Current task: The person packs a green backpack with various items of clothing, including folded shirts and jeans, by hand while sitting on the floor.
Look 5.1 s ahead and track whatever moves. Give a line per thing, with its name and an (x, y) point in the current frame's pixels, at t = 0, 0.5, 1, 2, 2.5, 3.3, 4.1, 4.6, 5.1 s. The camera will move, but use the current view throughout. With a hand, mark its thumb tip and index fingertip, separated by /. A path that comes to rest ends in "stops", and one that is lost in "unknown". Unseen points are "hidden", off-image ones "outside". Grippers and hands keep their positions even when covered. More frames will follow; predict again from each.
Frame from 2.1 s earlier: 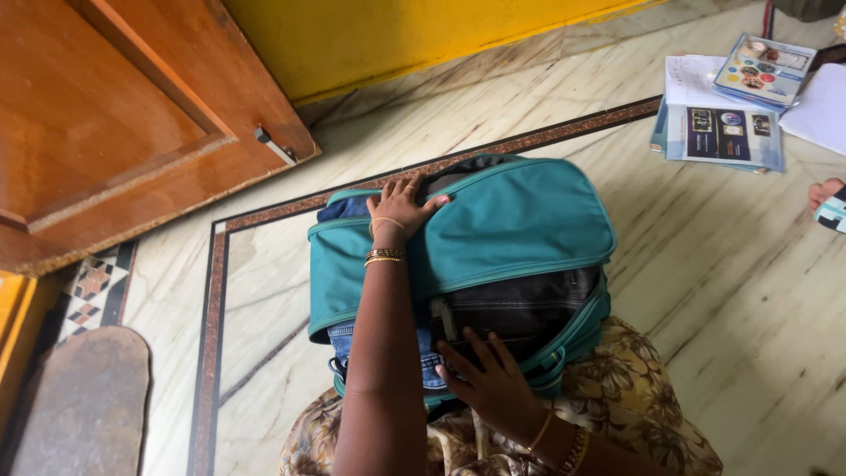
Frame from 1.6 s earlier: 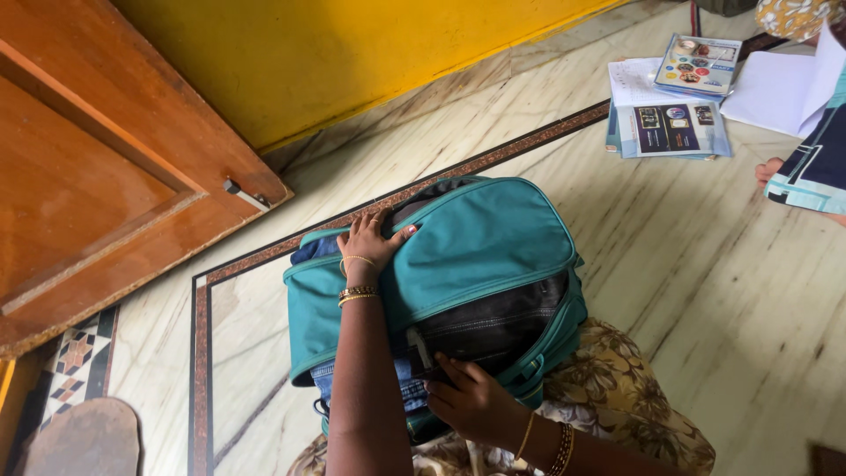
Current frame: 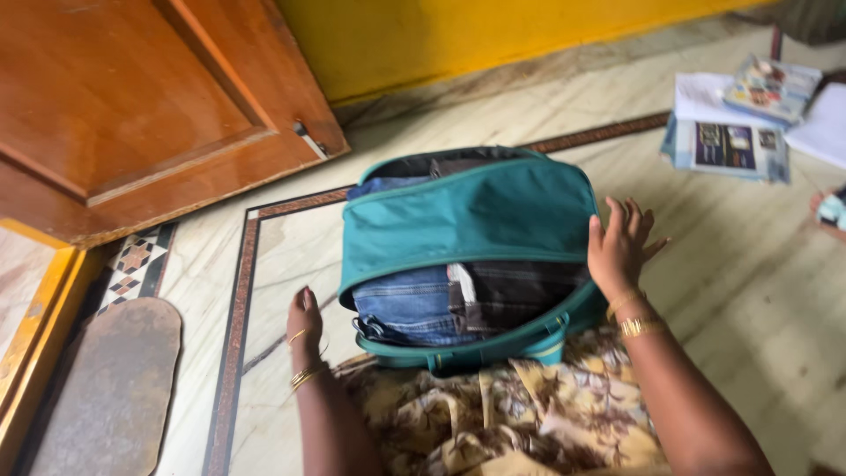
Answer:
teal green fabric bag: (471, 259) (464, 244) (466, 248) (461, 244) (474, 244) (460, 254) (469, 263) stops
left hand: (325, 284)/(309, 274) (338, 292)/(335, 276) (336, 285)/(342, 253) (310, 246)/(304, 235) (337, 219)/(343, 210) (348, 204)/(335, 178) (433, 170)/(411, 168) (476, 191)/(462, 167) (472, 190)/(463, 166)
right hand: (571, 223)/(589, 200) (531, 237)/(532, 235) (603, 237)/(603, 222) (390, 177)/(381, 152) (380, 171)/(375, 148) (429, 156)/(433, 137) (443, 151)/(453, 163) (519, 147)/(527, 163) (518, 152)/(525, 156)

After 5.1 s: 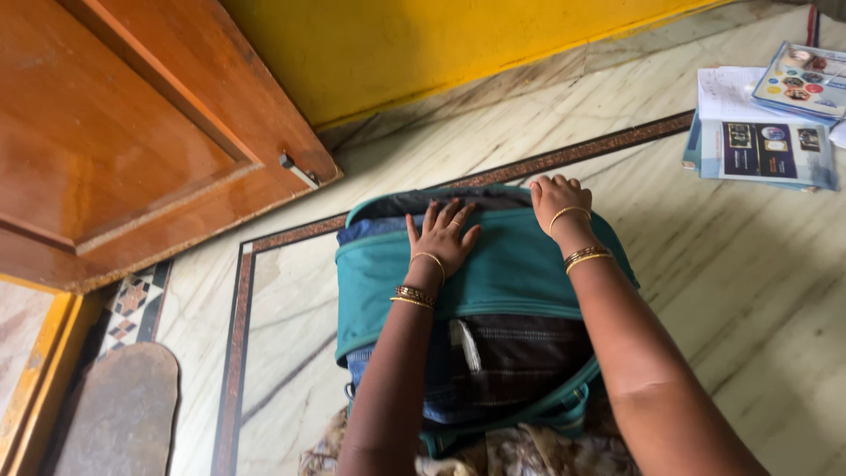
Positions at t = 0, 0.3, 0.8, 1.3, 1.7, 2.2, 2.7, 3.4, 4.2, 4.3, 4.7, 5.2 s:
teal green fabric bag: (481, 311) (480, 304) (473, 301) (470, 294) (470, 309) (468, 316) (468, 313) (477, 302) (473, 288) (470, 295) (471, 299) (473, 303)
left hand: (481, 232)/(471, 204) (504, 379)/(504, 307) (483, 389)/(492, 317) (479, 371)/(489, 317) (474, 429)/(468, 339) (478, 405)/(471, 338) (468, 399)/(465, 349) (404, 419)/(377, 358) (414, 375)/(392, 338) (426, 389)/(416, 349) (429, 366)/(434, 349) (409, 384)/(433, 342)
right hand: (532, 185)/(541, 186) (526, 305)/(530, 283) (497, 400)/(496, 390) (488, 380)/(495, 369) (484, 391)/(486, 340) (488, 389)/(508, 327) (530, 376)/(559, 325) (494, 384)/(496, 319) (466, 390)/(463, 338) (477, 401)/(471, 344) (488, 382)/(485, 346) (530, 378)/(531, 327)

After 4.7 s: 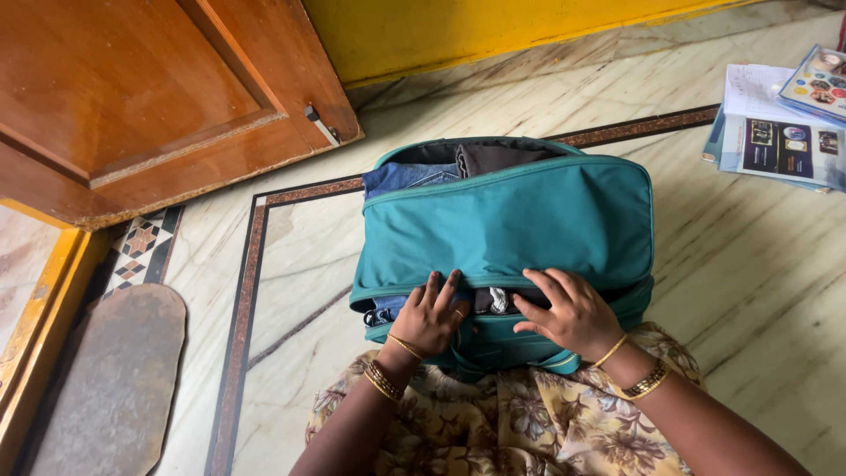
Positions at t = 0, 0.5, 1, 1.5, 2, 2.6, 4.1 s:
left hand: (456, 316)/(461, 301) (437, 329)/(464, 292) (477, 345)/(491, 302) (529, 346)/(511, 290) (530, 331)/(517, 293) (393, 298)/(371, 277) (381, 289)/(379, 269)
right hand: (516, 331)/(518, 295) (555, 331)/(562, 283) (577, 330)/(598, 300) (569, 330)/(590, 303) (539, 322)/(564, 302) (577, 309)/(588, 279) (665, 245)/(662, 240)

